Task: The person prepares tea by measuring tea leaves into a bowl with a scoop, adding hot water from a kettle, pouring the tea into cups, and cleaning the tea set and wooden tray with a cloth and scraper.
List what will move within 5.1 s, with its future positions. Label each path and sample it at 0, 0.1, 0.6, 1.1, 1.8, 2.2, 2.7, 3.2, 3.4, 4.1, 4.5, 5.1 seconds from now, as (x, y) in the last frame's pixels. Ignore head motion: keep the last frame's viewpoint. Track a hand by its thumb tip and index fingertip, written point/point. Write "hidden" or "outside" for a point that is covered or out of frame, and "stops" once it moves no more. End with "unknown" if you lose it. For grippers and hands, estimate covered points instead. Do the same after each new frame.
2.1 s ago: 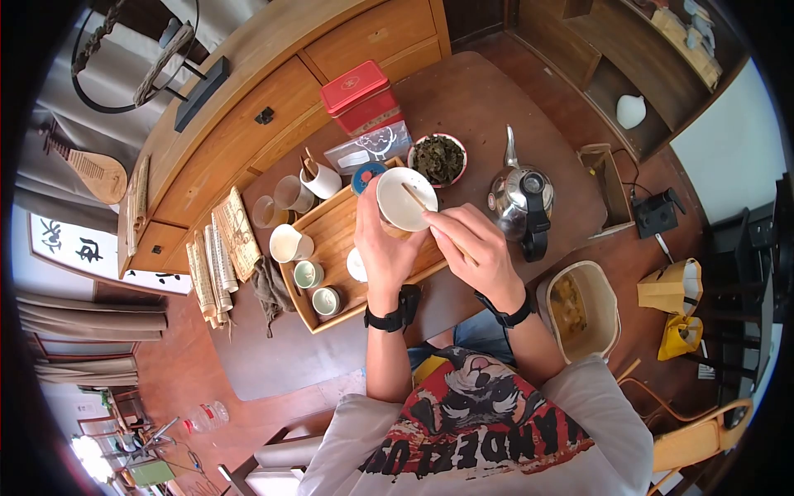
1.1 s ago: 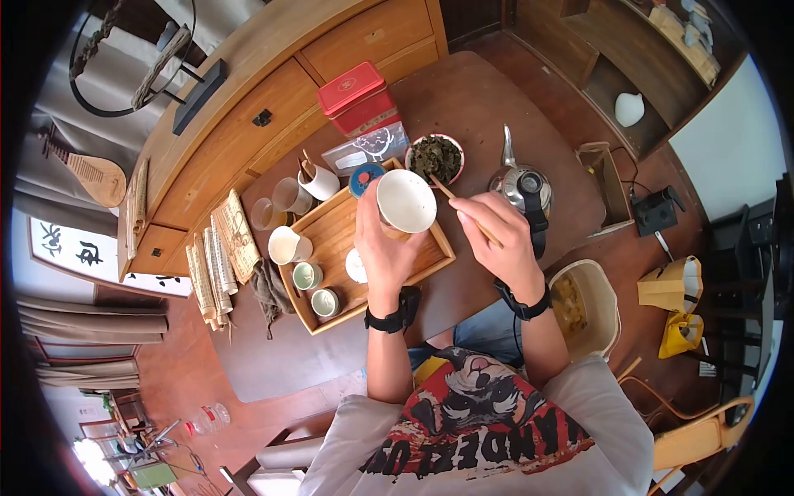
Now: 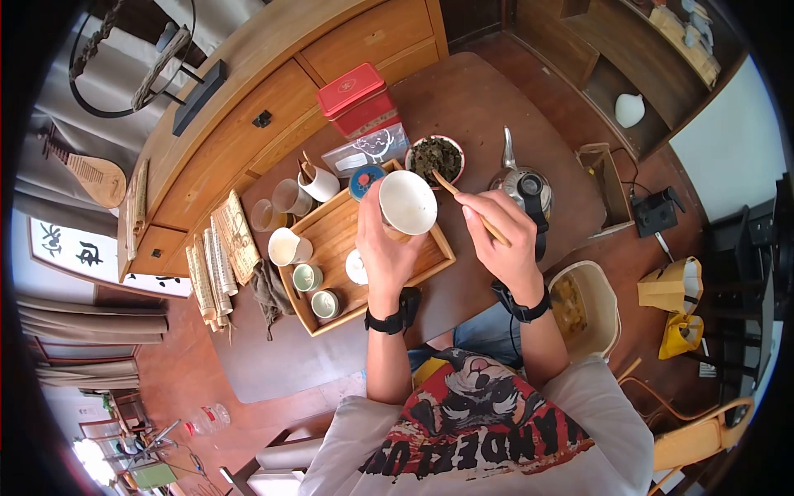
white gaiwan bowl: (408, 203) (406, 204) (396, 209) (393, 212) (393, 214) (405, 214) (407, 213) (400, 211) (401, 212) (400, 214) (400, 215) (363, 236)
bamboo tea scoop: (471, 208) (466, 209) (457, 209) (454, 211) (458, 226) (451, 243) (449, 239) (470, 217) (468, 223) (470, 222) (470, 221) (472, 208)
left hand: (425, 221)/(383, 180) (423, 223)/(381, 180) (415, 226)/(372, 188) (413, 227)/(369, 190) (411, 231)/(368, 192) (418, 226)/(387, 190) (416, 227)/(390, 190) (416, 225)/(381, 186) (417, 226)/(381, 188) (419, 228)/(379, 189) (417, 229)/(378, 190) (392, 249)/(343, 216)
right hand: (467, 209)/(462, 197) (464, 210)/(460, 197) (455, 209)/(450, 199) (452, 212)/(446, 200) (455, 230)/(450, 216) (451, 240)/(439, 231) (450, 235)/(439, 228) (468, 213)/(459, 206) (465, 222)/(457, 215) (467, 223)/(459, 215) (469, 220)/(460, 212) (482, 200)/(463, 196)

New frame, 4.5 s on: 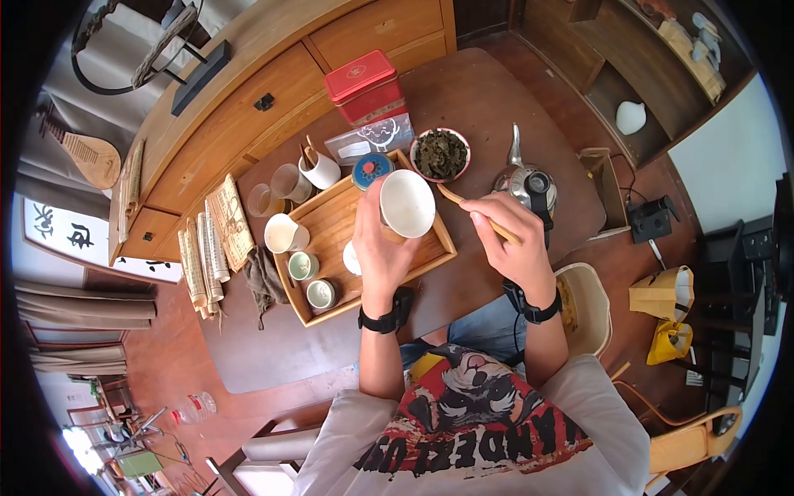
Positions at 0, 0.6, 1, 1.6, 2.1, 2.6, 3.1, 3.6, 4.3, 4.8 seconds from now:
white gaiwan bowl: (407, 205) (368, 225) (372, 236) (410, 239) (407, 239) (367, 270) (367, 270) (367, 270) (367, 270) (384, 256)
bamboo tea scoop: (479, 215) (481, 202) (471, 210) (464, 211) (439, 218) (337, 265) (268, 289) (277, 294) (284, 291) (316, 258)
left hand: (422, 220)/(385, 179) (396, 239)/(347, 204) (395, 248)/(350, 210) (428, 258)/(386, 209) (426, 259)/(382, 215) (281, 300)/(279, 305) (262, 305)/(263, 303) (269, 302)/(266, 300) (271, 304)/(268, 300) (269, 322)/(275, 312)
right hand: (477, 214)/(469, 205) (491, 195)/(472, 189) (480, 205)/(463, 197) (475, 206)/(457, 200) (448, 212)/(433, 207) (339, 261)/(331, 256) (264, 286)/(261, 288) (271, 292)/(269, 294) (278, 285)/(277, 289) (308, 256)/(305, 256)

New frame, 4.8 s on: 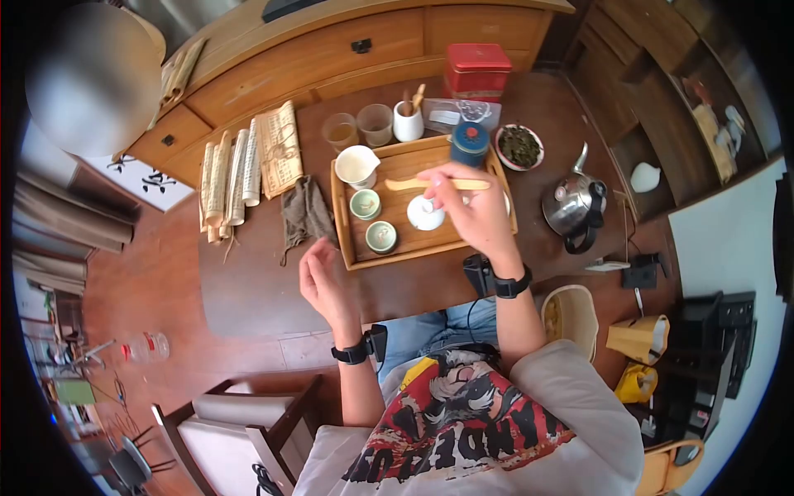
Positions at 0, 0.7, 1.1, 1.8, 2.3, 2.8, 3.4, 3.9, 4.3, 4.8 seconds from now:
white gaiwan bowl: (482, 206) (497, 199) (524, 172) (546, 142) (545, 156) (544, 161) (533, 167) (521, 181) (516, 189) (510, 192)
bamboo tea scoop: (437, 184) (558, 209) (577, 191) (569, 159) (571, 182) (571, 191) (574, 191) (538, 202) (528, 209) (533, 210)
left hand: (317, 252)/(324, 243) (501, 219)/(465, 170) (519, 196)/(482, 137) (534, 170)/(504, 101) (527, 183)/(505, 112) (528, 187)/(508, 121) (520, 190)/(494, 125) (511, 200)/(482, 135) (508, 207)/(479, 143) (504, 210)/(476, 147)
right hand: (433, 178)/(421, 180) (559, 203)/(548, 200) (577, 191)/(567, 183) (563, 156)/(562, 149) (571, 176)/(565, 170) (573, 184)/(563, 177) (576, 187)/(568, 179) (535, 199)/(533, 191) (526, 207)/(523, 200) (529, 208)/(524, 202)

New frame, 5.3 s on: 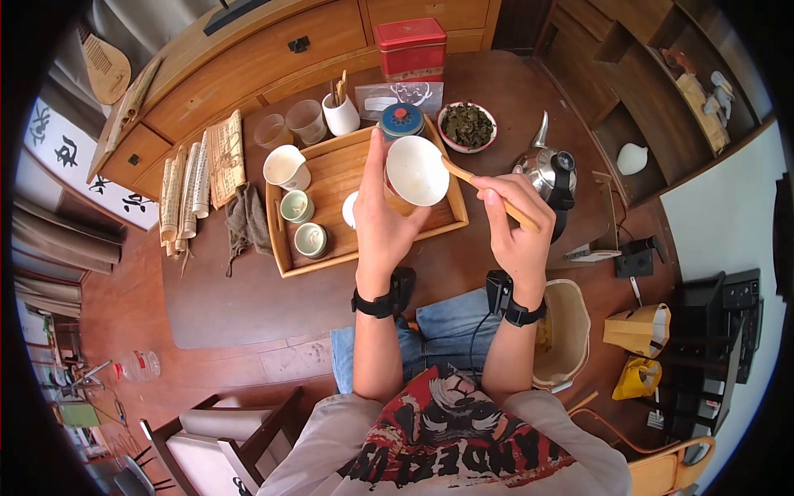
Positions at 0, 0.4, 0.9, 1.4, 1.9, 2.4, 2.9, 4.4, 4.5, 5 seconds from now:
white gaiwan bowl: (417, 171) (416, 172) (424, 176) (418, 175) (412, 176) (405, 175) (394, 177) (432, 168) (441, 160) (441, 120)
bamboo tea scoop: (489, 192) (503, 188) (505, 187) (509, 185) (512, 182) (502, 174) (468, 188) (516, 180) (526, 177) (533, 152)
left hand: (428, 196)/(377, 127) (431, 197)/(373, 130) (432, 202)/(390, 128) (428, 202)/(382, 129) (432, 208)/(368, 136) (423, 206)/(360, 135) (411, 205)/(347, 138) (437, 195)/(402, 116) (444, 189)/(415, 107) (448, 155)/(420, 79)
right hand: (490, 189)/(483, 181) (501, 182)/(492, 176) (507, 180)/(494, 172) (511, 179)/(498, 171) (531, 175)/(505, 170) (501, 172)/(498, 159) (463, 195)/(462, 174) (522, 178)/(502, 168) (534, 174)/(514, 162) (530, 145)/(522, 138)

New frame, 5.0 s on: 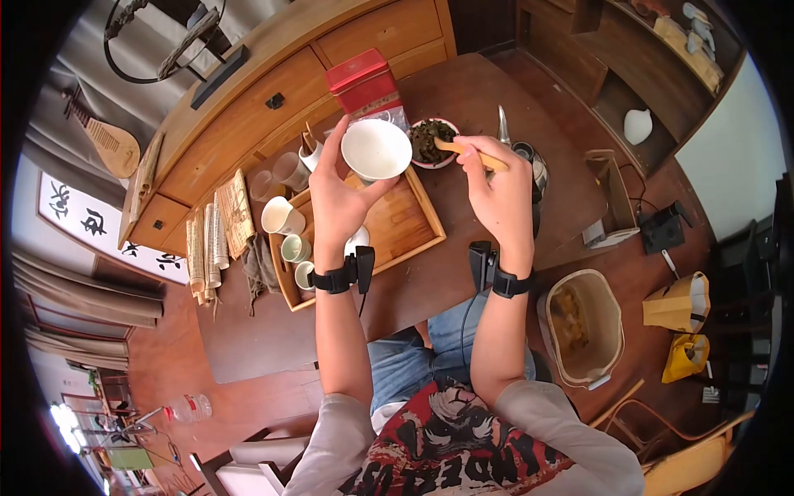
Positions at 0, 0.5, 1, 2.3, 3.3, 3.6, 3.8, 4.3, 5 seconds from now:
white gaiwan bowl: (376, 150) (330, 206) (326, 200) (320, 208) (320, 208) (320, 208) (320, 208) (320, 208) hidden
bamboo tea scoop: (471, 154) (444, 192) (437, 198) (434, 203) (440, 202) (443, 200) (441, 202) (448, 205) (462, 201)
white gaiwan lid: (359, 239) (359, 239) (359, 239) (327, 202) (318, 202) stops
blue lid with red knob: (363, 152) (363, 152) (363, 152) (363, 152) (362, 151) (372, 223) (379, 236) stops
dark blue tea infuser cup: hidden hidden hidden hidden hidden (364, 156) (364, 156) (366, 154) (353, 144)
left hand: (395, 179)/(351, 118) (347, 222)/(308, 175) (345, 211)/(305, 185) (316, 203)/(296, 177) (358, 155)/(349, 134) (368, 223)/(365, 203) (375, 237)/(375, 219) (383, 167)/(339, 137) (376, 158)/(311, 111)
right hand: (464, 149)/(458, 143) (439, 189)/(432, 180) (435, 194)/(427, 185) (430, 200)/(424, 191) (435, 199)/(429, 190) (439, 198)/(432, 190) (436, 199)/(430, 191) (443, 202)/(437, 193) (457, 199)/(450, 190)

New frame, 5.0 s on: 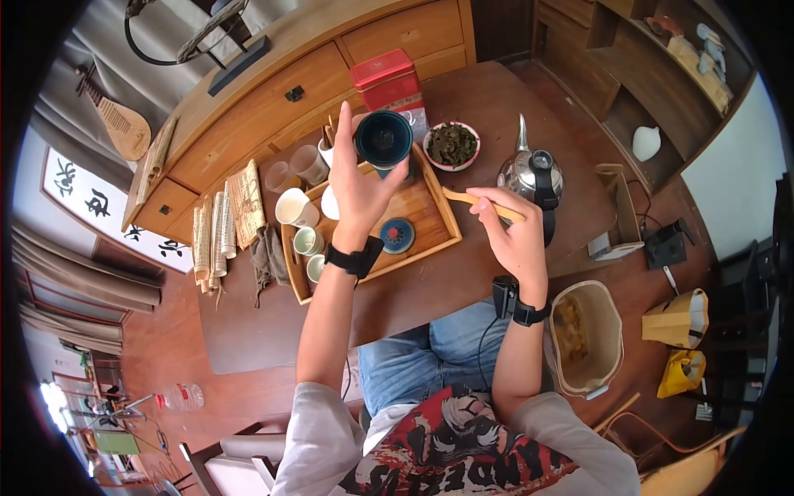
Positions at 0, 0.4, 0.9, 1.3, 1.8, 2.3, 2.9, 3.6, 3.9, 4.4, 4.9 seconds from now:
bamboo tea scoop: (484, 203) (495, 194) (459, 159) (458, 145) (460, 147) (465, 148) (454, 148) (462, 150) (463, 153) (445, 154) (465, 170)
dark blue tea infuser cup: (383, 139) (396, 161) (430, 130) (432, 120) (438, 124) (440, 126) (431, 127) (433, 123) (426, 130) (422, 131) (447, 140)
left hand: (402, 155)/(343, 102) (407, 178)/(358, 115) (429, 158)/(407, 81) (431, 145)/(410, 75) (435, 146)/(423, 78) (434, 146)/(430, 81) (430, 151)/(415, 83) (427, 145)/(423, 78) (420, 150)/(414, 85) (424, 155)/(397, 87) (430, 161)/(438, 99)
right hand: (480, 201)/(473, 191) (494, 191)/(485, 179) (457, 157)/(450, 145) (454, 145)/(451, 134) (455, 143)/(450, 135) (462, 142)/(459, 135) (451, 144)/(447, 137) (459, 151)/(455, 143) (462, 152)/(460, 142) (442, 162)/(439, 152) (459, 167)/(457, 159)

